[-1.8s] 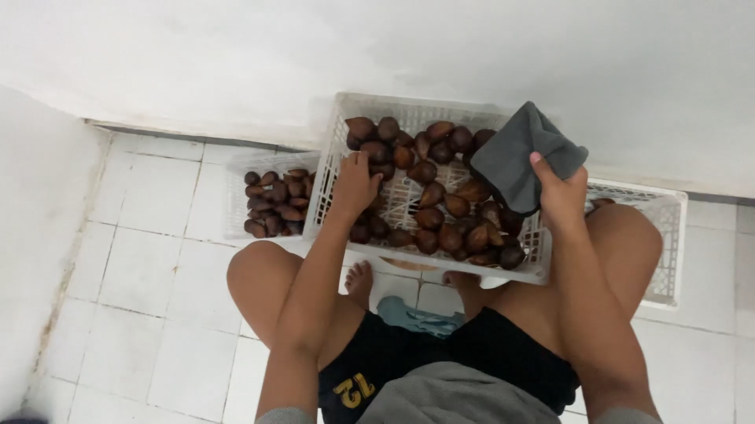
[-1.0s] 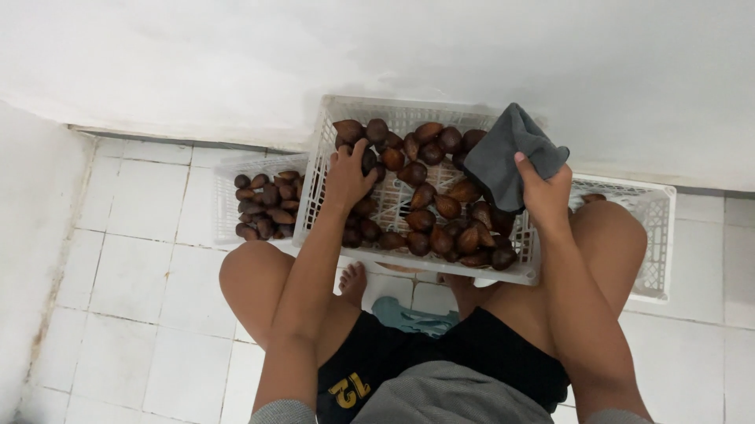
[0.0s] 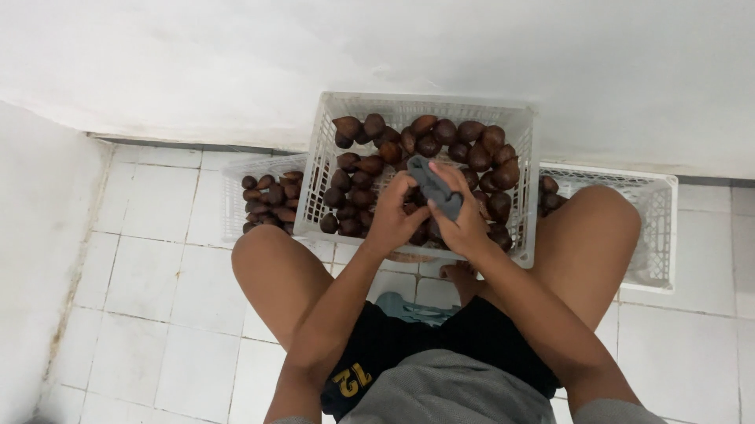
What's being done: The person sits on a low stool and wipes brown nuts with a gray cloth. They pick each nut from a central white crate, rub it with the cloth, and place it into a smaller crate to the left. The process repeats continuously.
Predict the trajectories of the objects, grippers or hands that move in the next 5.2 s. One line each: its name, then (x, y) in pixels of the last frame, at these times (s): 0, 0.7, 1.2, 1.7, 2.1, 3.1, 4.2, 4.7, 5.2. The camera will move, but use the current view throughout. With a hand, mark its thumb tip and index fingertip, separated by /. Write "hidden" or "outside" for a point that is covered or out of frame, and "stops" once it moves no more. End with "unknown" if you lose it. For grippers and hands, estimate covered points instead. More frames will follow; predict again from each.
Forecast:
gray cloth: (434, 186) (455, 179) (457, 198) (463, 176) (431, 190) (463, 184) (444, 188) (465, 177) (437, 190)
large dark brown nut: (414, 193) (419, 187) (439, 200) (436, 183) (409, 197) (441, 198) (427, 203) (446, 200) (421, 206)
left hand: (435, 200)/(422, 187) (431, 196)/(414, 176) (446, 214)/(443, 188) (438, 188)/(426, 174) (431, 194)/(423, 183) (450, 210)/(442, 181) (444, 212)/(424, 187) (449, 215)/(426, 191) (445, 211)/(417, 182)
right hand: (431, 194)/(431, 162) (445, 202)/(454, 156) (447, 168)/(457, 171) (458, 165)/(454, 167) (425, 213)/(423, 168) (462, 171)/(449, 189) (445, 197)/(439, 174) (472, 166)/(470, 187) (432, 193)/(433, 185)

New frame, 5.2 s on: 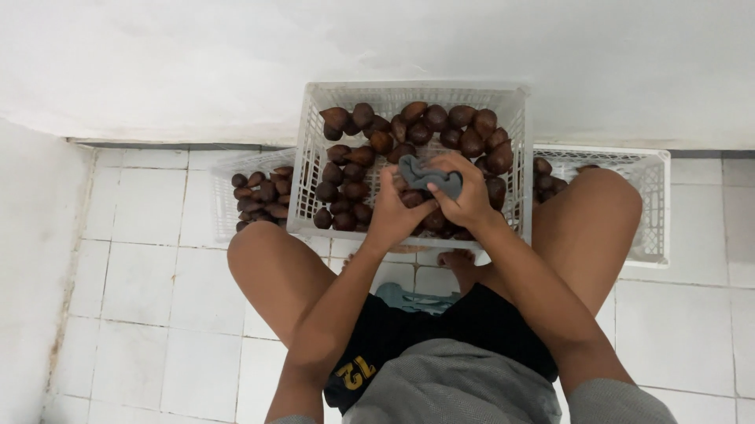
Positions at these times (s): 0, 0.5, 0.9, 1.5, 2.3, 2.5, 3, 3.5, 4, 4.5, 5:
gray cloth: (429, 177) (450, 166) (472, 156) (454, 166) (430, 175) (438, 171) (467, 157) (452, 162) (465, 159) (433, 166) (460, 158)
large dark brown nut: (414, 194) (436, 189) (438, 180) (440, 181) (411, 187) (423, 186) (438, 184) (439, 179) (433, 179) (425, 188) (436, 179)
left hand: (439, 198)/(409, 170) (445, 201)/(416, 175) (438, 195)/(419, 170) (448, 200)/(433, 170) (438, 190)/(419, 170) (441, 195)/(421, 182) (443, 195)/(426, 174) (440, 193)/(426, 165) (438, 186)/(424, 160) (437, 197)/(428, 181) (437, 190)/(430, 164)
right hand: (425, 181)/(425, 172) (456, 155)/(452, 181) (498, 131)/(486, 151) (459, 136)/(454, 157) (428, 187)/(423, 158) (434, 172)/(436, 174) (489, 141)/(477, 151) (452, 127)/(459, 154) (473, 147)/(464, 158) (437, 162)/(437, 182) (468, 157)/(459, 159)

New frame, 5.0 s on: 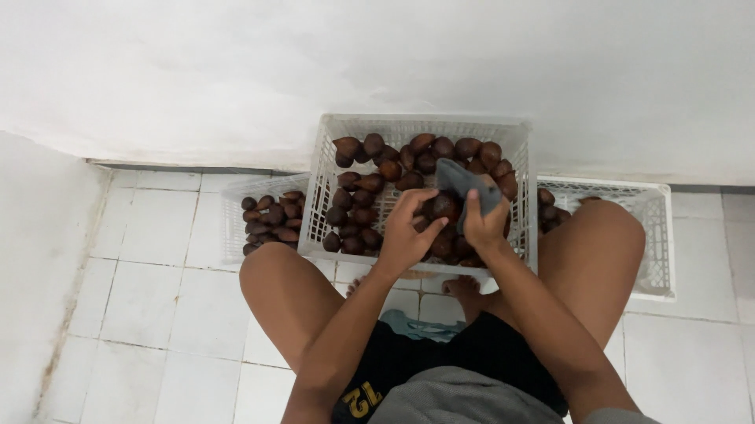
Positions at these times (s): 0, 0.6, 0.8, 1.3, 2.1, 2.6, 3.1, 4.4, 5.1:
gray cloth: (466, 187) (422, 199) (430, 197) (419, 202) (419, 207) (448, 186) (433, 188) (446, 193) (435, 205)
large dark brown nut: (444, 206) (396, 206) (391, 190) (395, 208) (397, 209) (422, 198) (414, 200) (420, 199) (404, 206)
left hand: (444, 217)/(438, 192) (417, 212)/(401, 191) (398, 192)/(378, 187) (425, 211)/(409, 188) (423, 211)/(409, 190) (425, 205)/(405, 193) (426, 210)/(403, 201) (428, 211)/(408, 202) (412, 218)/(394, 204)
right hand: (474, 186)/(465, 188) (416, 210)/(419, 182) (426, 209)/(425, 183) (419, 217)/(416, 192) (422, 225)/(414, 193) (458, 180)/(452, 174) (432, 190)/(425, 189) (442, 195)/(439, 194) (436, 212)/(433, 181)

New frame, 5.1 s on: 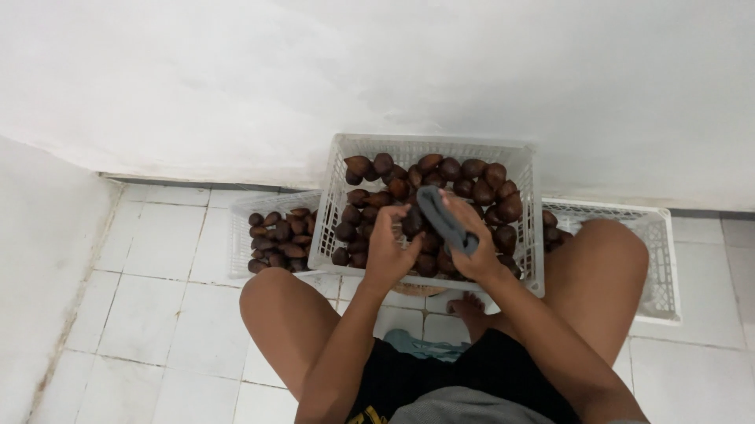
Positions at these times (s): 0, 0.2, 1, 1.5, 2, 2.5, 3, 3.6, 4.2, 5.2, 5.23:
gray cloth: (445, 220) (436, 221) (433, 224) (448, 220) (453, 230) (457, 226) (460, 221) (410, 226) (282, 270) (315, 258) (315, 258)
large dark brown nut: (414, 221) (420, 233) (412, 229) (414, 215) (430, 224) (419, 220) (418, 220) (389, 219) (266, 261) (305, 252) (305, 252)
left hand: (422, 233)/(404, 219) (434, 239)/(416, 227) (426, 232)/(402, 224) (420, 223)/(402, 210) (428, 234)/(426, 212) (423, 229)/(414, 204) (419, 227)/(410, 205) (376, 219)/(376, 230) (200, 291)/(196, 273) (179, 252)/(178, 241) (179, 251)/(178, 240)
right hand: (445, 227)/(444, 197) (439, 230)/(431, 201) (444, 257)/(430, 202) (447, 233)/(442, 199) (452, 209)/(454, 204) (457, 228)/(453, 223) (466, 205)/(472, 203) (386, 233)/(397, 236) (260, 274)/(276, 266) (294, 251)/(322, 251) (294, 251)/(321, 251)

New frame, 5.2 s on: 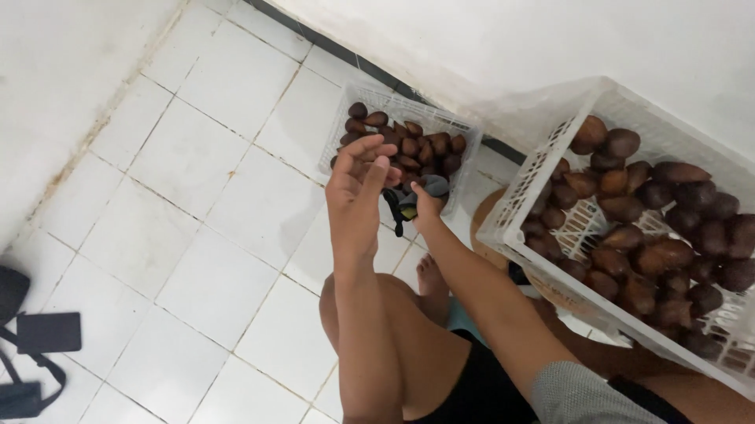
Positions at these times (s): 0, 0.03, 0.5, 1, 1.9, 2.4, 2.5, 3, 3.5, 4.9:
gray cloth: (421, 194) (420, 194) (408, 181) (410, 195) (621, 204) outside outside outside outside outside
large dark brown nut: (412, 181) (411, 181) (404, 146) stops
elongated light brown nut: (665, 256) (665, 256) (665, 256) (665, 256) (665, 256) (665, 256) (665, 256) (665, 256) (665, 256) (729, 270)
left hand: (381, 158)/(380, 140) (382, 157)/(381, 139) (380, 155)/(380, 133) (381, 153)/(380, 134) (452, 177)/(448, 169) (555, 219)/(582, 215) (577, 223)/(612, 217) (602, 239)/(599, 223) (602, 237)/(606, 218) (712, 280)/(714, 253)
right hand: (408, 178)/(426, 188) (406, 177)/(424, 187) (393, 174)/(410, 172) (401, 183)/(422, 189) (629, 211)/(638, 200) outside outside outside outside outside

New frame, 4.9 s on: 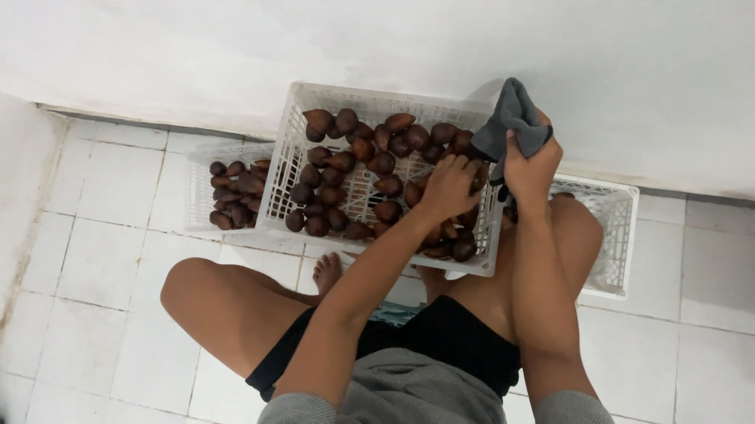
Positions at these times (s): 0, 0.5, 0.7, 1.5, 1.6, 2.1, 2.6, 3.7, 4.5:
gray cloth: (512, 124) (415, 172) (408, 179) (432, 179) (429, 181) (402, 177) (390, 185) (424, 193) (406, 191)
elongated light brown nut: (474, 177) (394, 183) (386, 191) (410, 178) (407, 180) (387, 196) (381, 202) (404, 199) (384, 191)
left hand: (480, 189)/(475, 166) (410, 178)/(402, 161) (408, 186)/(403, 166) (407, 190)/(405, 168) (408, 191)/(408, 168) (403, 196)/(397, 188) (394, 201)/(393, 192) (407, 210)/(401, 195) (392, 200)/(382, 171)
right hand: (516, 126)/(529, 102) (419, 214)/(420, 155) (405, 194)/(406, 157) (440, 158)/(440, 159) (432, 157)/(430, 161) (395, 177)/(396, 161) (385, 201)/(380, 172) (416, 162)/(425, 170) (403, 194)/(397, 187)

